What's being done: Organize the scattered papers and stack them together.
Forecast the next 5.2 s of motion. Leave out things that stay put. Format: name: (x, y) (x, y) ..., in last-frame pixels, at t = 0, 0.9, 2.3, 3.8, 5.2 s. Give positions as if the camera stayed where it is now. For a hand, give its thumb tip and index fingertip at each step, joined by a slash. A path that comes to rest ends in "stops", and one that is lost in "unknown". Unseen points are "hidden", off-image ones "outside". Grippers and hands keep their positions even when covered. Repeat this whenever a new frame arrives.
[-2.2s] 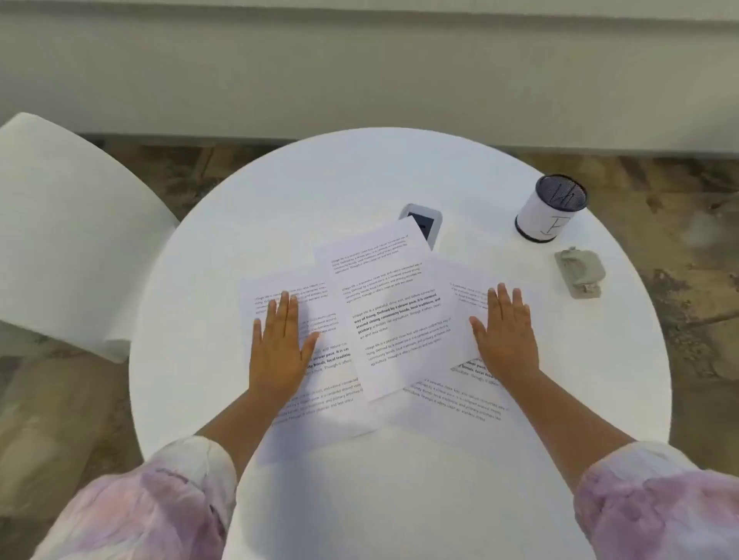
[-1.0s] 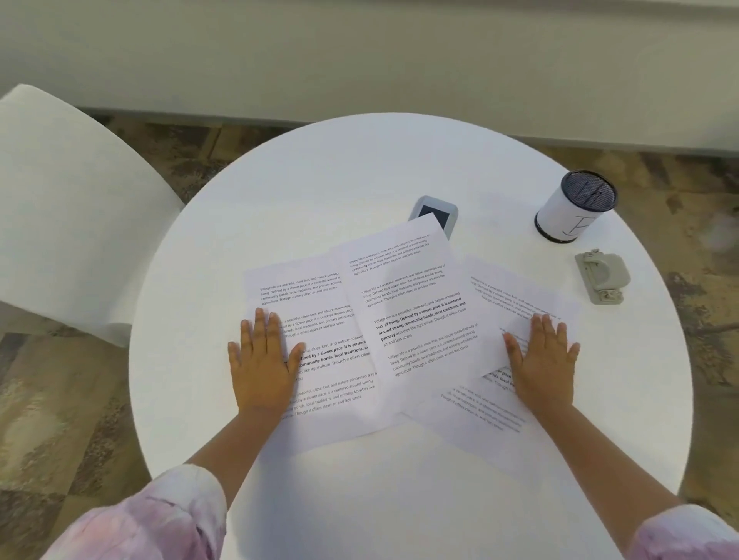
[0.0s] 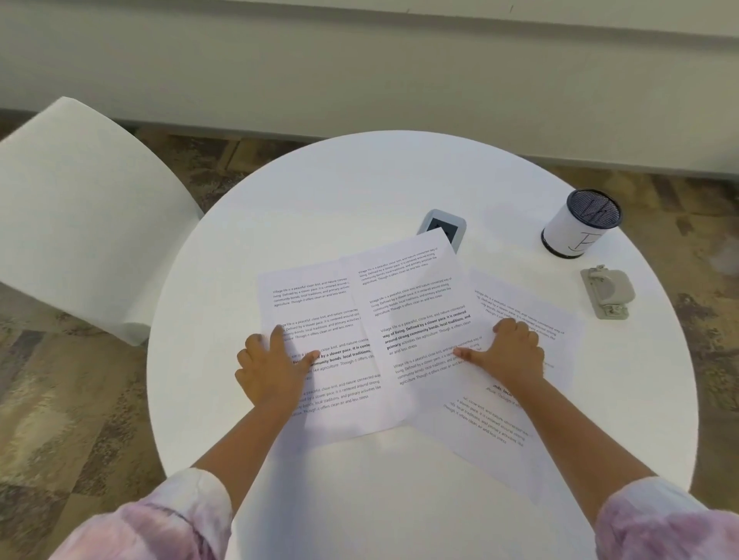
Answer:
printed paper sheet: (330, 350) (335, 352) (339, 355) (357, 318) hidden
printed paper sheet: (420, 321) (402, 319) (362, 340) (364, 329) (407, 263)
left hand: (315, 350)/(277, 328) (326, 322)/(280, 312) (295, 323)/(290, 331) (290, 314)/(285, 324) (347, 261)/(354, 254)
right hand: (454, 348)/(502, 332) (428, 330)/(462, 291) (407, 315)/(425, 293) (423, 312)/(421, 305) (476, 283)/(472, 277)

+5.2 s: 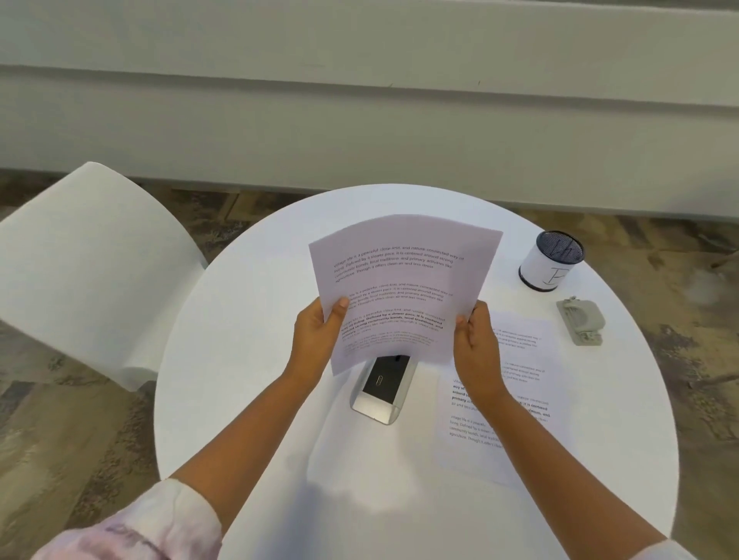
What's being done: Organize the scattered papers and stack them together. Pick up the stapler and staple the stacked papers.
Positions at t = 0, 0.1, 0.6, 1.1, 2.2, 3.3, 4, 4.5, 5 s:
printed paper sheet: (398, 294) (399, 297) (382, 290) (347, 339) (359, 366) hidden hidden hidden hidden
printed paper sheet: (508, 390) (508, 390) (508, 390) (493, 389) (488, 323) (370, 354) (406, 288) (407, 286) (413, 288)
left hand: (347, 296)/(353, 289) (349, 305)/(356, 296) (336, 300)/(345, 293) (312, 338)/(314, 333) (319, 352)/(319, 349) (328, 344)/(328, 334) (367, 294)/(368, 278) (368, 276)/(367, 263) (374, 296)/(369, 285)
right hand: (460, 312)/(455, 307) (457, 320)/(453, 315) (468, 346)/(494, 334) (507, 396)/(565, 411) (503, 315)/(512, 306) (421, 350)/(441, 328) (434, 301)/(444, 287) (438, 283)/(450, 271) (441, 304)/(453, 287)

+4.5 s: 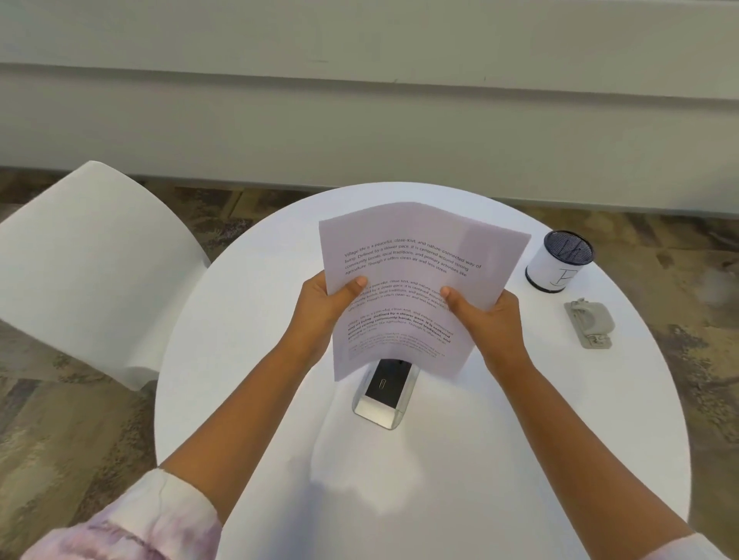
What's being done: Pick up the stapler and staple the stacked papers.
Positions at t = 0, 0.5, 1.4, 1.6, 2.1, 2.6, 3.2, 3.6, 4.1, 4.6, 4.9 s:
printed paper sheet: (410, 291) (416, 291) (417, 291) (394, 277) (385, 301) (407, 323) (417, 301) (418, 309) (416, 306) (407, 319) (410, 313)
left hand: (369, 280)/(369, 265) (376, 300)/(371, 288) (374, 304)/(375, 294) (363, 299)/(362, 289) (361, 330)/(360, 310) (334, 325)/(335, 313) (355, 321)/(348, 304) (354, 326)/(347, 310) (351, 334)/(349, 319) (349, 338)/(351, 322) (364, 347)/(365, 326)
right hand: (442, 287)/(454, 274) (445, 308)/(458, 290) (444, 315)/(451, 301) (453, 317)/(489, 287) (451, 341)/(448, 323) (483, 341)/(479, 323) (471, 338)/(471, 321) (474, 343)/(475, 328) (473, 331)/(474, 322) (466, 329)/(519, 310) (451, 338)/(451, 320)

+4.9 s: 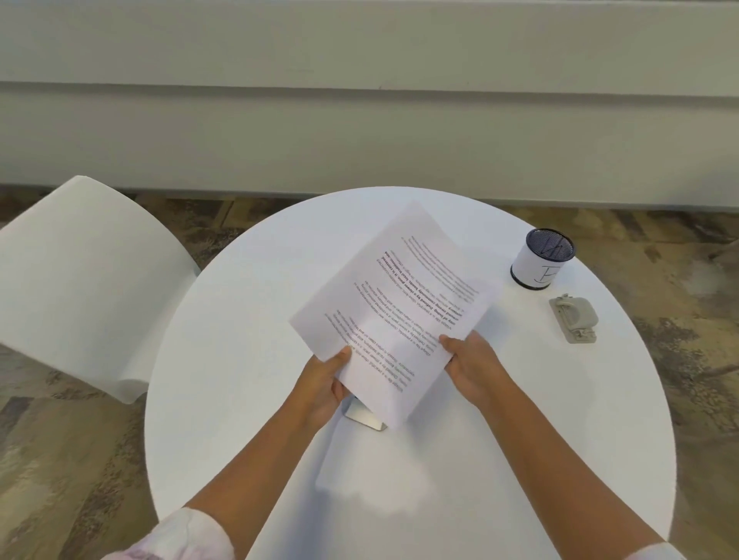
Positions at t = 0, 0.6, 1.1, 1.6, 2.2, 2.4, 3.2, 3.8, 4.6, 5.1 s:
printed paper sheet: (395, 314) (402, 300) (405, 292) (411, 299) (372, 297) (394, 302) (391, 323) (382, 302) (406, 309) (371, 317)
left hand: (351, 349)/(352, 329) (335, 313)/(343, 302) (345, 296)/(354, 288) (363, 306)/(364, 297) (343, 327)/(341, 311) (302, 315)/(306, 300) (333, 336)/(327, 323) (323, 320)/(322, 306) (309, 304)/(324, 299) (341, 319)/(334, 308)
right hand: (437, 338)/(437, 320) (452, 315)/(448, 295) (450, 310)/(448, 293) (452, 309)/(449, 291) (439, 329)/(438, 313) (462, 326)/(460, 312) (459, 338)/(457, 328) (462, 347)/(485, 319) (445, 323)/(439, 300) (425, 336)/(411, 327)

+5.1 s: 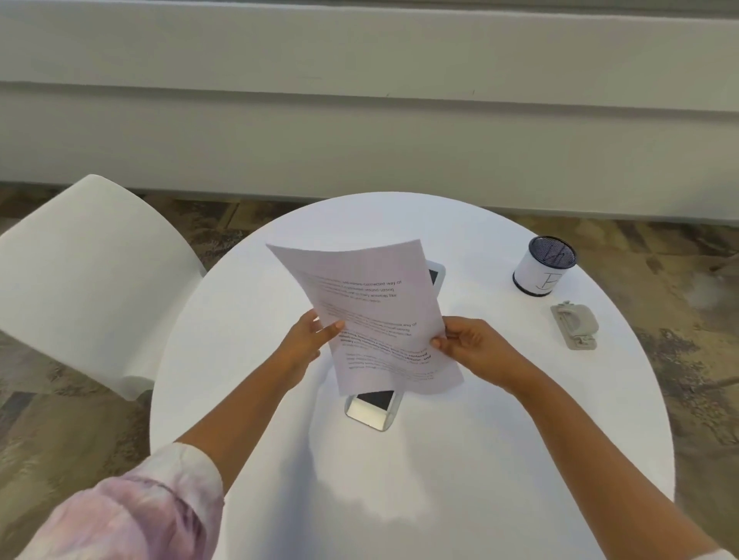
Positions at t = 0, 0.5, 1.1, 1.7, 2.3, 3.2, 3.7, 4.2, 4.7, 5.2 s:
printed paper sheet: (375, 318) (386, 299) (395, 309) (407, 328) (428, 369) (444, 386) stops
gray hole punch: (575, 324) (575, 324) (575, 324) (575, 324) (575, 324) (584, 315) (579, 325) (555, 358) (539, 365) (526, 367)
left hand: (346, 319)/(339, 308) (335, 311)/(335, 300) (347, 330)/(348, 317) (353, 337)/(361, 334) (378, 378)/(385, 370) (403, 395)/(405, 397) (403, 396)/(407, 393) (404, 398)/(405, 385) (403, 399)/(404, 389) (404, 400)/(405, 392)
right hand: (428, 337)/(414, 327) (443, 325)/(436, 308) (447, 341)/(441, 330) (465, 361)/(459, 338) (491, 391)/(491, 363) (559, 325)/(571, 310) (566, 326)/(587, 329) (545, 357)/(553, 359) (524, 368)/(531, 368) (510, 369)/(519, 372)

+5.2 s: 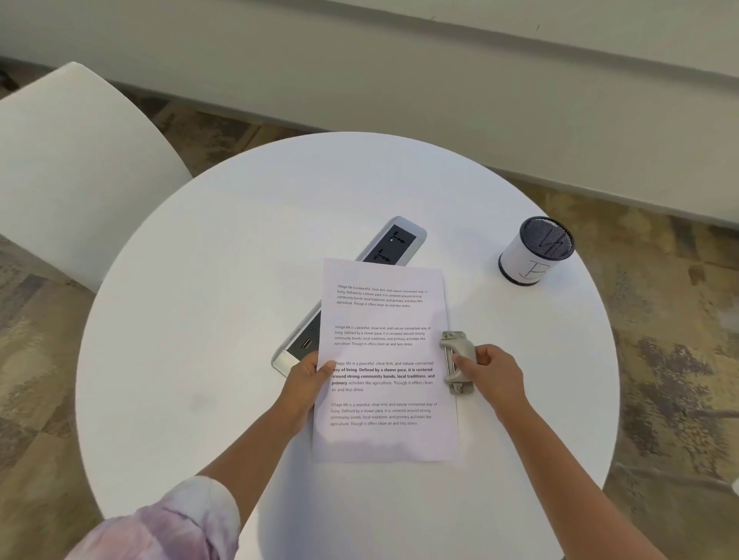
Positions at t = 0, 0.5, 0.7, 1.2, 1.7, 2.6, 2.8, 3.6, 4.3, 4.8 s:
right hand: (456, 356)/(465, 361) (450, 354)/(461, 359) (449, 355)/(462, 354) (471, 326)/(470, 344) (451, 305)/(445, 306) (428, 315)/(448, 300) (427, 314)/(450, 300) (428, 311)/(450, 295) (424, 313)/(451, 296) (428, 302)/(453, 295)

